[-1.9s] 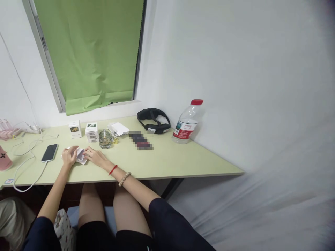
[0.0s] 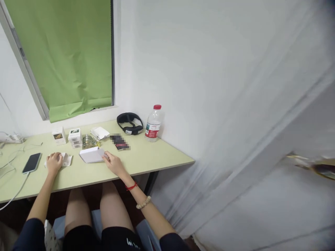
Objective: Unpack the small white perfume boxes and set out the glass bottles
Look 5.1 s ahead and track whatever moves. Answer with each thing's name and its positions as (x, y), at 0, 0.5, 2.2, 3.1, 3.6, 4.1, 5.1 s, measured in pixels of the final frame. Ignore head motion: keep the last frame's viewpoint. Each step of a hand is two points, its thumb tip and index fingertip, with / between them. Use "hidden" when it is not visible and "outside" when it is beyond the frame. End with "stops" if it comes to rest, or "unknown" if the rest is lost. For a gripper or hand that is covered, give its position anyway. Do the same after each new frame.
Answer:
white cardboard insert: (92, 155) (106, 159) (123, 164) (119, 156) (133, 144) (116, 126) (105, 128)
white perfume box with yellow flower picture: (59, 160) (60, 161) (63, 161) (63, 162) (64, 163) (69, 161) (71, 152)
left hand: (60, 154)/(61, 155) (61, 156)/(61, 157) (64, 156)/(66, 156) (62, 156)/(62, 162) (66, 159)/(63, 163) (73, 159)/(68, 163) (74, 155)/(71, 158)
right hand: (102, 157)/(102, 158) (111, 159)/(112, 165) (127, 161)/(127, 159) (125, 159)/(124, 154) (134, 153)/(136, 147) (118, 134)/(124, 131) (109, 132)/(109, 131)

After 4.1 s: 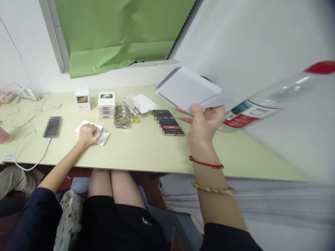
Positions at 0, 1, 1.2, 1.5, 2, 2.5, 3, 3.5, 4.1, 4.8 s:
white cardboard insert: (188, 91) (149, 93) (148, 97) (147, 100) (148, 94) stops
white perfume box with yellow flower picture: (93, 133) (95, 124) (96, 126) (97, 127) (98, 125) (102, 129) (106, 119) (92, 72) (105, 94) (109, 92)
left hand: (98, 132)/(92, 136) (99, 127)/(95, 130) (99, 127)/(101, 126) (102, 127)/(105, 124) (104, 133)/(108, 119) (109, 141)/(113, 122) (99, 126)/(97, 114) (87, 64)/(91, 70) (105, 84)/(99, 91) (123, 98)/(117, 86)
right hand: (190, 107)/(200, 102) (155, 100)/(156, 98) (156, 103)/(151, 103) (157, 100)/(154, 104) (119, 130)/(121, 134) (115, 135)/(115, 135) (125, 122)/(125, 120) (111, 148)/(108, 149) stops

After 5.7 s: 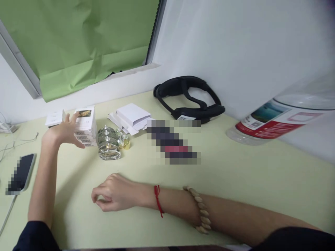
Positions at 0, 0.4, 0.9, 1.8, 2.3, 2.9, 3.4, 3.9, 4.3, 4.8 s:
white perfume box with yellow flower picture: (54, 123) (54, 123) (54, 123) (54, 123) (54, 123) (56, 131) (55, 131) (52, 127) (47, 145) (54, 173)
left hand: (85, 147)/(78, 111) (80, 139)/(80, 112) (81, 137)/(82, 111) (83, 140)/(78, 113) (72, 121)/(65, 102) (67, 134)/(54, 120) (65, 135)/(54, 119) (63, 125)/(49, 121) (61, 139)/(36, 137) (71, 161)/(47, 154)
right hand: (99, 203)/(95, 201) (100, 203)/(95, 201) (100, 203)/(95, 202) (99, 202)/(95, 202) (100, 202)/(95, 203) (100, 204)/(96, 205) (100, 204)/(96, 205) (94, 193)/(91, 194) (95, 180)/(94, 180) (79, 168)/(77, 151)

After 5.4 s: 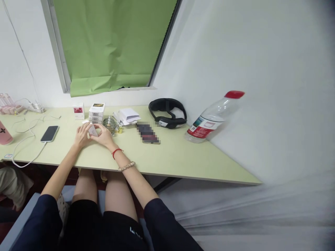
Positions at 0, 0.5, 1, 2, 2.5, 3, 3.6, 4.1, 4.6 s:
left hand: (91, 135)/(91, 125) (92, 136)/(88, 123) (91, 133)/(86, 121) (89, 130)/(83, 124) (86, 133)/(84, 128) stops
right hand: (90, 136)/(92, 125) (89, 136)/(92, 126) (90, 132)/(91, 124) (93, 129)/(91, 123) (89, 135)/(91, 128) (88, 135)/(93, 130) (93, 128)/(93, 129) (94, 129)/(93, 129) (98, 126)/(96, 127)

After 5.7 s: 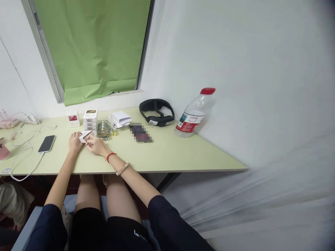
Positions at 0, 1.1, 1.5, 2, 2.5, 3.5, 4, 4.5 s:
white perfume box with yellow flower picture: (84, 137) (85, 138) (84, 139) (81, 138) (75, 137) stops
small yellow perfume vial: hidden hidden hidden hidden (91, 138) (120, 128) (119, 130) (117, 132)
left hand: (83, 139)/(81, 135) (83, 140)/(81, 134) (89, 144)/(91, 136) (87, 144)/(92, 134) (82, 142)/(85, 135) stops
right hand: (87, 145)/(86, 147) (88, 141)/(91, 140) (87, 142)/(90, 140) (88, 143)/(90, 143) (89, 140)/(90, 137) (117, 130)/(120, 126) (116, 132)/(125, 126) (114, 132)/(121, 126)

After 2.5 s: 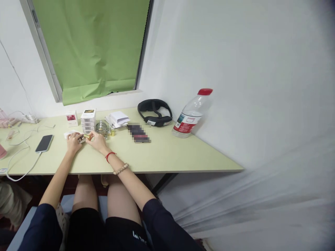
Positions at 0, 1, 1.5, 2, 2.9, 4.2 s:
small yellow perfume vial: (89, 138) (118, 129) (117, 130) (115, 132) stops
right hand: (87, 140)/(88, 137) (115, 130)/(118, 126) (114, 132)/(123, 126) (112, 132)/(119, 126) (122, 127)/(134, 124) (83, 140)/(85, 138)

